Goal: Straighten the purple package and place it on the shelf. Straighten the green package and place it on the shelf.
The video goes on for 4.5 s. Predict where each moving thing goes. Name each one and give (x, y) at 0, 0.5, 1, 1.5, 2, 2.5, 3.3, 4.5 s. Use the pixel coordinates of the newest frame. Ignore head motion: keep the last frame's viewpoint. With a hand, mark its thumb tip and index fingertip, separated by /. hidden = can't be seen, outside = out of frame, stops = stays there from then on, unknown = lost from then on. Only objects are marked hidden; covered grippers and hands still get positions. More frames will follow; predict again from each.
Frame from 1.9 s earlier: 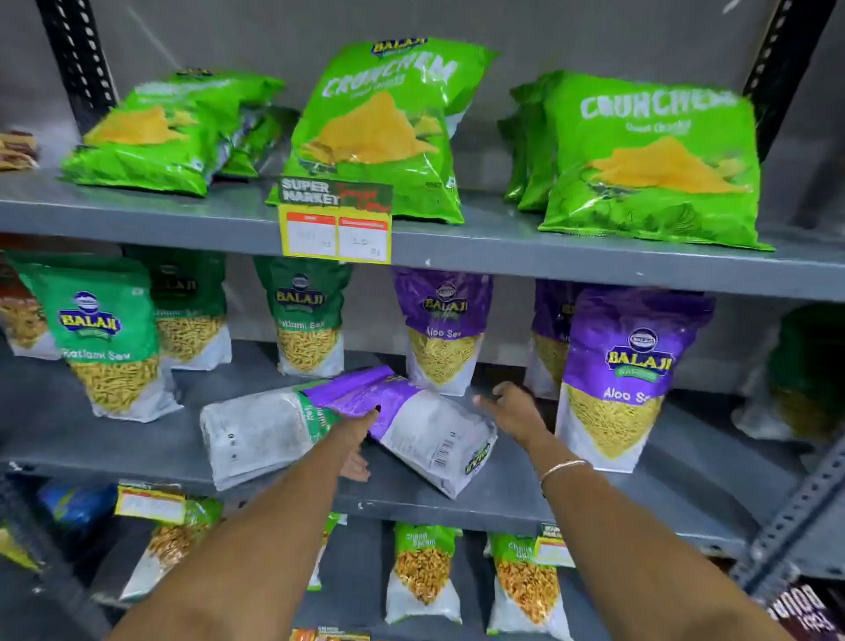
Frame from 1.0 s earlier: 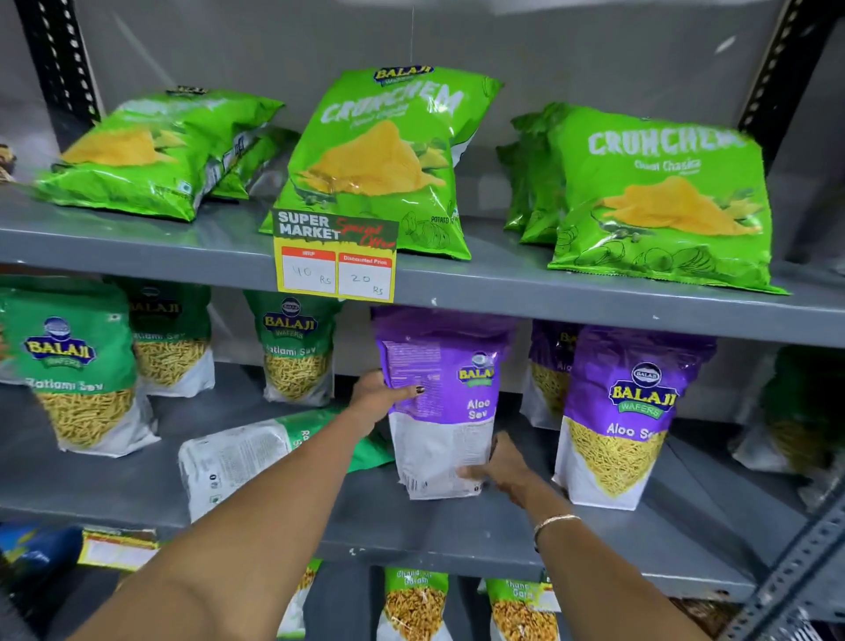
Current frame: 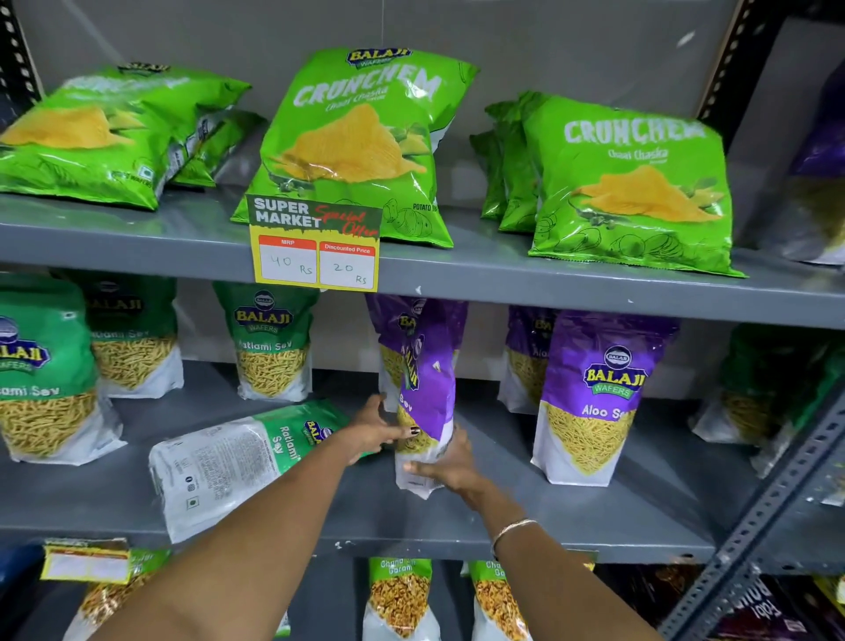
green Ratlami Sev pouch: (248, 459) (248, 459) (248, 459) (236, 464) (211, 424) (225, 376) (225, 381) (241, 384)
left hand: (414, 434)/(399, 408) (418, 434)/(392, 397) (408, 437)/(370, 403) (208, 428)/(204, 436) (180, 464)/(176, 448) (211, 451)/(203, 417) (203, 409)/(210, 394) (231, 433)/(210, 413)
right hand: (402, 471)/(438, 439) (452, 451)/(465, 419) (447, 447)/(455, 439) (324, 458)/(323, 480) (300, 399)/(302, 401) (281, 359)/(285, 364) (186, 469)/(248, 421) (232, 458)/(268, 419)

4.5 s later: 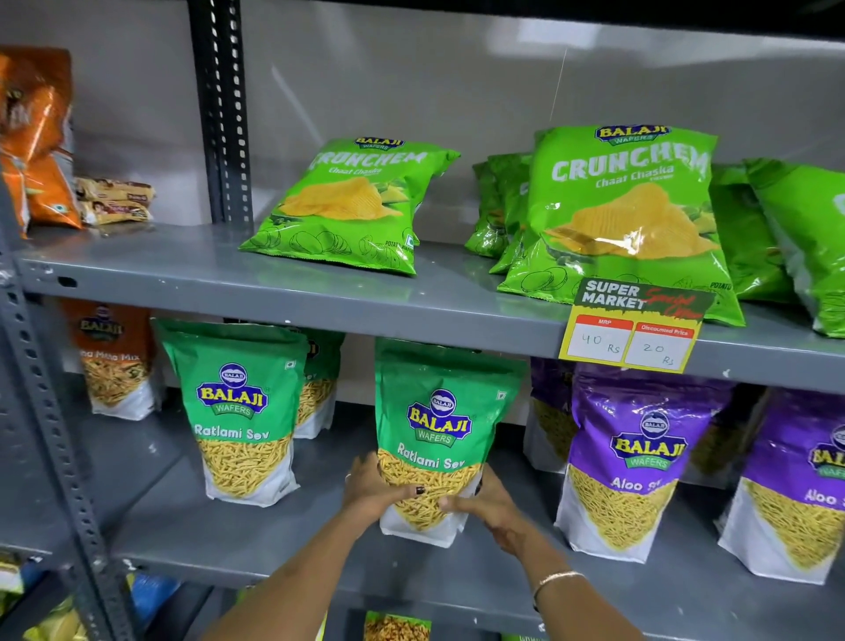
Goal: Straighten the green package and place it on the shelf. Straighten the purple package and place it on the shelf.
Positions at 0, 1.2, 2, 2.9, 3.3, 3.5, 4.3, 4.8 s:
green Ratlami Sev pouch: (436, 440) (435, 438) (435, 438) (435, 438) (436, 433) (436, 440) (435, 471) (426, 477)
green Ratlami Sev pouch: (238, 411) (245, 411) (220, 453) (205, 455) stops
left hand: (420, 490)/(388, 463) (235, 449)/(229, 433) (196, 494)/(200, 465) (308, 554)/(295, 573) (410, 505)/(397, 473) (414, 513)/(394, 480) (410, 554)/(390, 513) (390, 578)/(368, 546)
right hand: (435, 519)/(449, 475) (231, 487)/(272, 445) (206, 535)/(264, 484) (407, 543)/(433, 541) (445, 525)/(456, 478) (438, 531)/(452, 481) (436, 574)/(463, 526) (470, 573)/(512, 521)

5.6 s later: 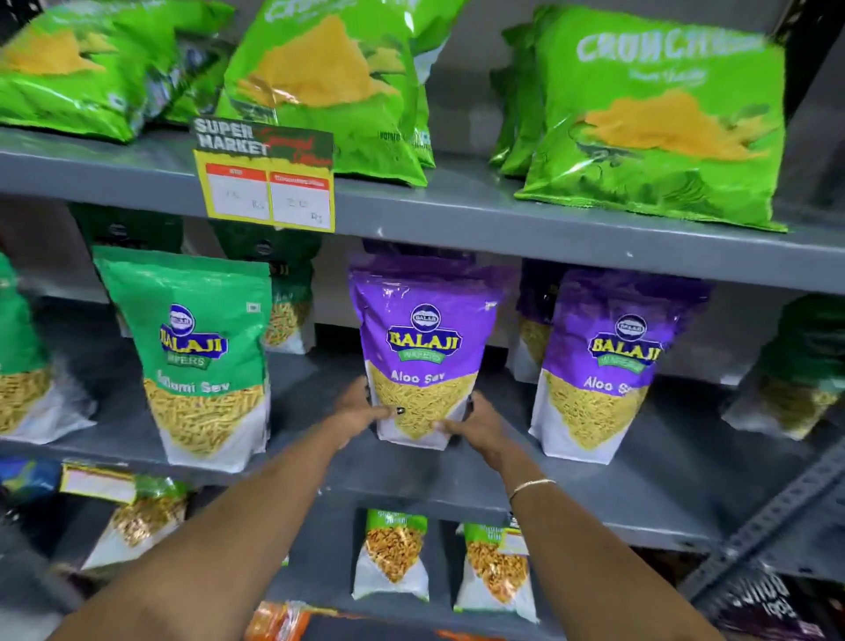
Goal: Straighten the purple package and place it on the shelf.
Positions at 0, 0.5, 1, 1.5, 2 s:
purple Aloo Sev pouch: (422, 354) (422, 382) stops
left hand: (405, 419)/(386, 392) (400, 457)/(377, 428) (397, 460)/(376, 427) (517, 470)/(486, 480) (567, 442)/(559, 429)
right hand: (436, 429)/(453, 402) (433, 465)/(455, 432) (435, 475)/(453, 441) (581, 449)/(623, 433) (603, 450)/(616, 425)

